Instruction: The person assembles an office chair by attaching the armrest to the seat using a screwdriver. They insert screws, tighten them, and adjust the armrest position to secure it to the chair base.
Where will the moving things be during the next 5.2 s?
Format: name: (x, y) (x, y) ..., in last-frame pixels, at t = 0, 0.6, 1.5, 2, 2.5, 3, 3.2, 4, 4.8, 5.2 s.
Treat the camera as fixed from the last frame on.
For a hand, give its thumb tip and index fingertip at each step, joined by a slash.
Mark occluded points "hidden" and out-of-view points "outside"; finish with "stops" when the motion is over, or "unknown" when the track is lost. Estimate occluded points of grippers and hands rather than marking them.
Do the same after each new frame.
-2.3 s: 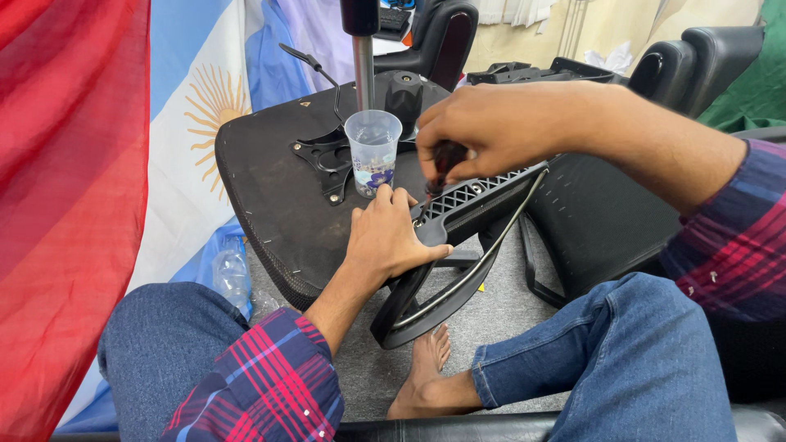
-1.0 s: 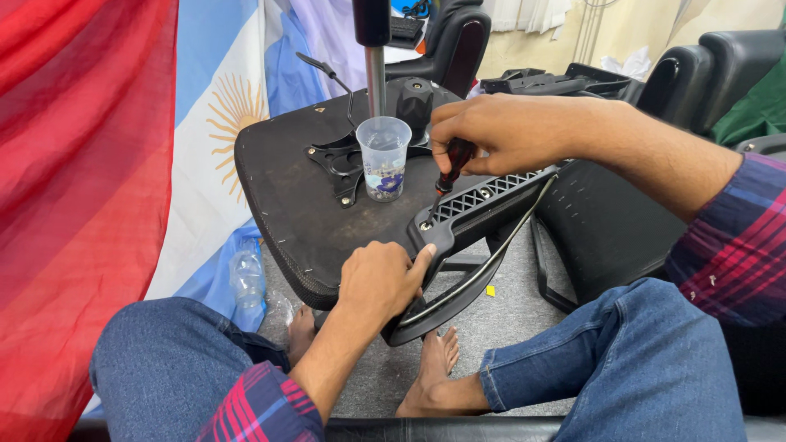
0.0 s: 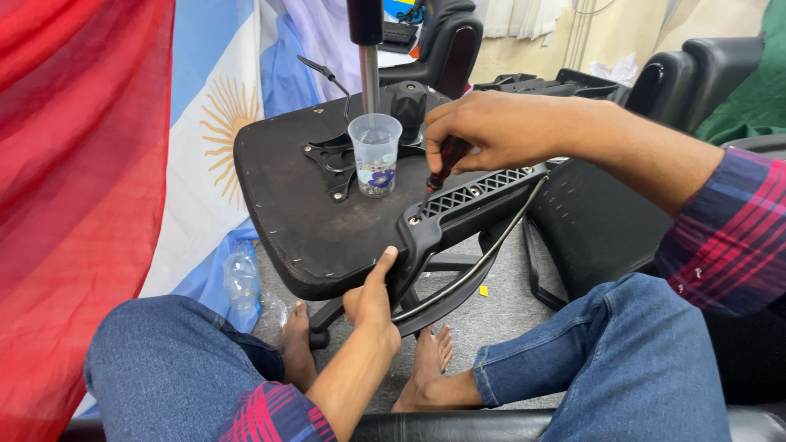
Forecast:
red and black screwdriver: (435, 182) (429, 184) (476, 156) (473, 164) (475, 165) (475, 164) (481, 159) (474, 164) stops
black chair armrest: (464, 215) (461, 216) (479, 206) (474, 209) stops
black chair seat with gas cylinder: (338, 189) (331, 194) (359, 191) stops
left hand: (392, 253)/(390, 269) (381, 243)/(385, 267) (417, 237)/(447, 265) (415, 239)/(448, 264) (415, 242)/(446, 265) (413, 241)/(443, 263) stops
right hand: (454, 175)/(440, 165) (426, 171)/(441, 152) (484, 143)/(486, 129) (473, 159)/(473, 135) (474, 141)/(481, 131) (472, 133)/(502, 147) (500, 153)/(494, 129) (492, 158)/(474, 139) (500, 150)/(484, 138) (468, 140)/(499, 146)

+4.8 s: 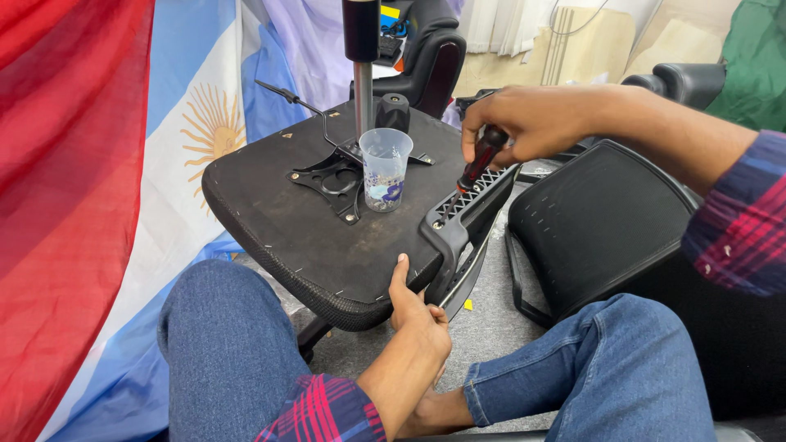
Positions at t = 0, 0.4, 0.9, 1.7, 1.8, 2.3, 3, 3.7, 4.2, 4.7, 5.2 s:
red and black screwdriver: (467, 180) (464, 184) (453, 183) (456, 185) (459, 185) (448, 185) (454, 188) (447, 187) (451, 184) (460, 190) (457, 193)
left hand: (401, 254)/(428, 274) (400, 255)/(427, 277) (396, 255)/(422, 278) (394, 256)/(421, 285) (393, 257)/(420, 283) (392, 257)/(417, 281) (393, 257)/(417, 281) (392, 258)/(420, 279) (393, 255)/(419, 278) (392, 258)/(414, 279) (471, 274)/(444, 271)
right hand: (492, 167)/(476, 155) (461, 156)/(490, 163) (462, 173)/(449, 164) (451, 161)/(472, 162) (450, 150)/(486, 159) (448, 167)/(463, 162) (451, 171)/(458, 171) (448, 174)/(438, 160) (457, 169)/(454, 146) (458, 166)/(473, 164) (451, 172)/(472, 161)

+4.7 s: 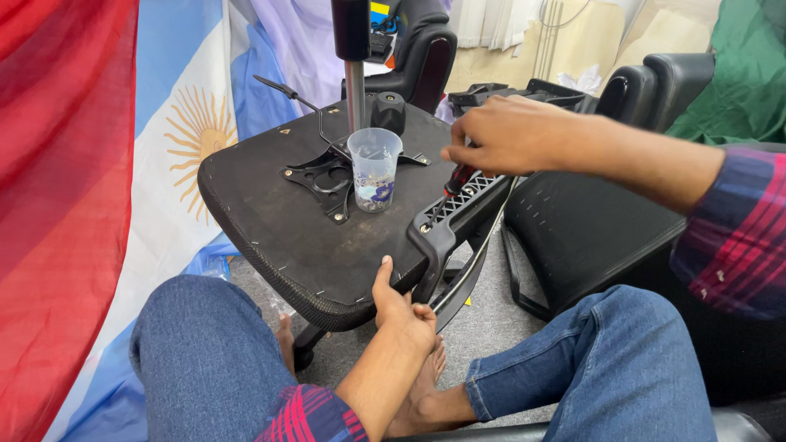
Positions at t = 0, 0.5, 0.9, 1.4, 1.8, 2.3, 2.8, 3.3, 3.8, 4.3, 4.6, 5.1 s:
left hand: (387, 255)/(410, 276) (466, 269)/(439, 266) (463, 260)/(430, 200) (459, 258)/(425, 209) (461, 254)/(423, 208) (461, 252)/(423, 207) (461, 252)/(421, 208) (463, 255)/(422, 213) (462, 258)/(421, 215) (462, 256)/(423, 212) stops
right hand: (450, 160)/(465, 158) (443, 167)/(464, 155) (469, 171)/(463, 153) (454, 165)/(471, 153) (457, 167)/(467, 159) (461, 178)/(454, 167) (474, 175)/(469, 152) (448, 149)/(475, 152) (452, 175)/(463, 171) (469, 179)/(451, 173) (453, 184)/(445, 171) (485, 174)/(465, 161)

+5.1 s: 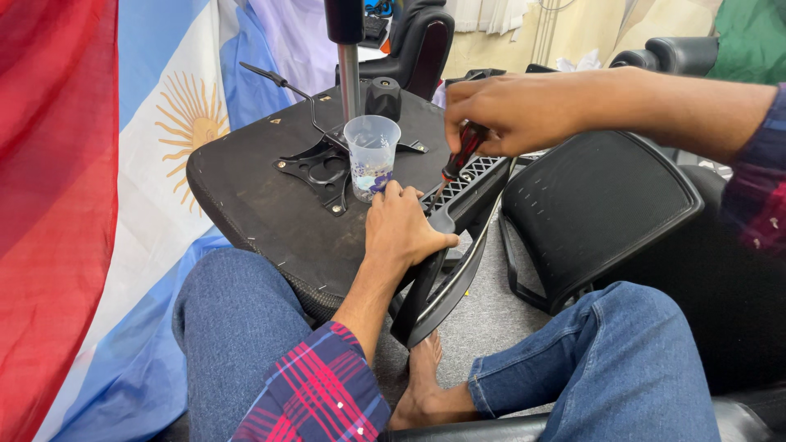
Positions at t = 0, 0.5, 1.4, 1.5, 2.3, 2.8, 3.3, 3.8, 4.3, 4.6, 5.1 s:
red and black screwdriver: (451, 171) (450, 173) (447, 170) (445, 170) (503, 137) (518, 156) (535, 170) (566, 168) (558, 167) (561, 164) (579, 209)
black chair armrest: (463, 204) (462, 204) (457, 208) (460, 207) (468, 206) (468, 207) (470, 204) (458, 218) (429, 220) (432, 220) (433, 241)
black chair seat with gas cylinder: (333, 198) (333, 198) (333, 198) (333, 198) (333, 198) (333, 198) (333, 198) (338, 191) (349, 177) (354, 180) (357, 178)
left hand: (455, 241)/(414, 197) (454, 243)/(413, 197) (419, 190)/(432, 173) (430, 220)/(427, 186) (460, 238)/(419, 197) (458, 236)/(418, 195) (471, 248)/(440, 190) (423, 264)/(427, 201) (414, 228)/(398, 203) (418, 228)/(404, 199) (410, 259)/(407, 217)
right hand: (477, 160)/(456, 147) (451, 157)/(467, 153) (455, 152)/(444, 134) (442, 149)/(442, 137) (530, 84)/(533, 119) (567, 131)/(559, 158) (528, 176)/(519, 178) (520, 191)/(540, 186) (513, 210)/(538, 198) (519, 209)/(543, 191) (533, 258)/(555, 234)

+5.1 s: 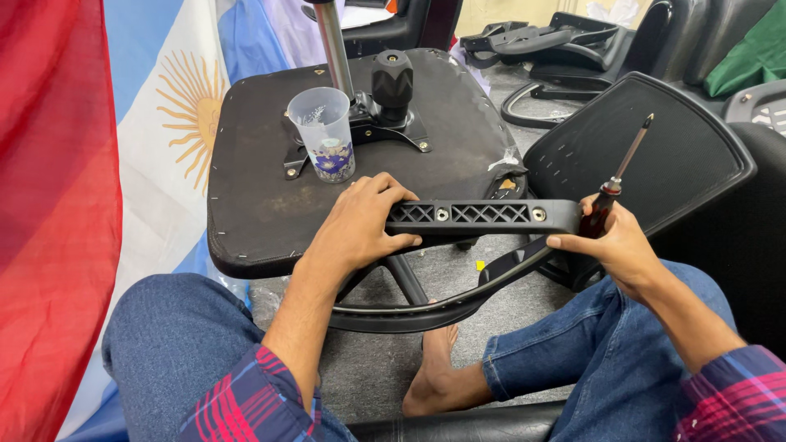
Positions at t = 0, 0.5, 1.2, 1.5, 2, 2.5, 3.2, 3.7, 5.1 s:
red and black screwdriver: (610, 189) (593, 199) (577, 147) (580, 148) (543, 216) (538, 196) (512, 175) (437, 119) (451, 141)
black chair armrest: (442, 225) (437, 234) (435, 211) (438, 210) (444, 208) (442, 205) (458, 205) stops
clear plastic cup of screws: (324, 135) (324, 135) (324, 135) (324, 135) (324, 135) (324, 135) (358, 135) (414, 157) (418, 186)
left hand: (417, 244)/(414, 199) (411, 253)/(412, 210) (423, 228)/(400, 194) (428, 227)/(408, 193) (434, 221)/(414, 188) (369, 194)/(361, 194) (377, 172)/(338, 123) (439, 200)/(413, 135) (439, 224)/(428, 151)
right hand: (555, 243)/(581, 217) (558, 244)/(573, 230) (535, 184)/(561, 179) (535, 178)/(560, 181) (512, 214)/(505, 227) (498, 198)/(505, 215) (488, 195)/(477, 195) (453, 155)/(451, 145) (458, 181)/(449, 160)

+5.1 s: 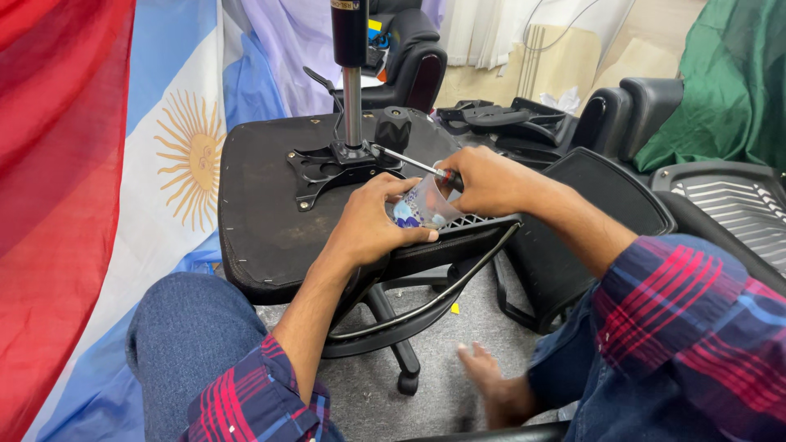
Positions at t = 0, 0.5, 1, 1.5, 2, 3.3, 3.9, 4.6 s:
red and black screwdriver: (442, 174) (467, 139) (467, 150) (471, 153) (513, 123) (464, 191) (453, 202) (461, 187)
clear plastic cup of screws: (421, 204) (429, 175) (441, 180) (441, 189) (411, 165) (378, 163) stops
small metal screw: hidden hidden (440, 175) (441, 180) (463, 134) (439, 216) (434, 221) (433, 224)
left hand: (432, 241)/(423, 181) (438, 209)/(417, 153) (441, 212)/(414, 160) (441, 222)/(432, 174) (413, 196)/(397, 155) (425, 242)/(415, 212) (427, 244)/(421, 213) (427, 242)/(431, 225)
right hand: (447, 206)/(440, 190) (443, 168)/(439, 154) (443, 178)/(440, 166) (443, 174)/(439, 161) (471, 126)/(468, 126) (448, 209)/(438, 210) (435, 216)/(433, 219) (481, 192)/(470, 178)

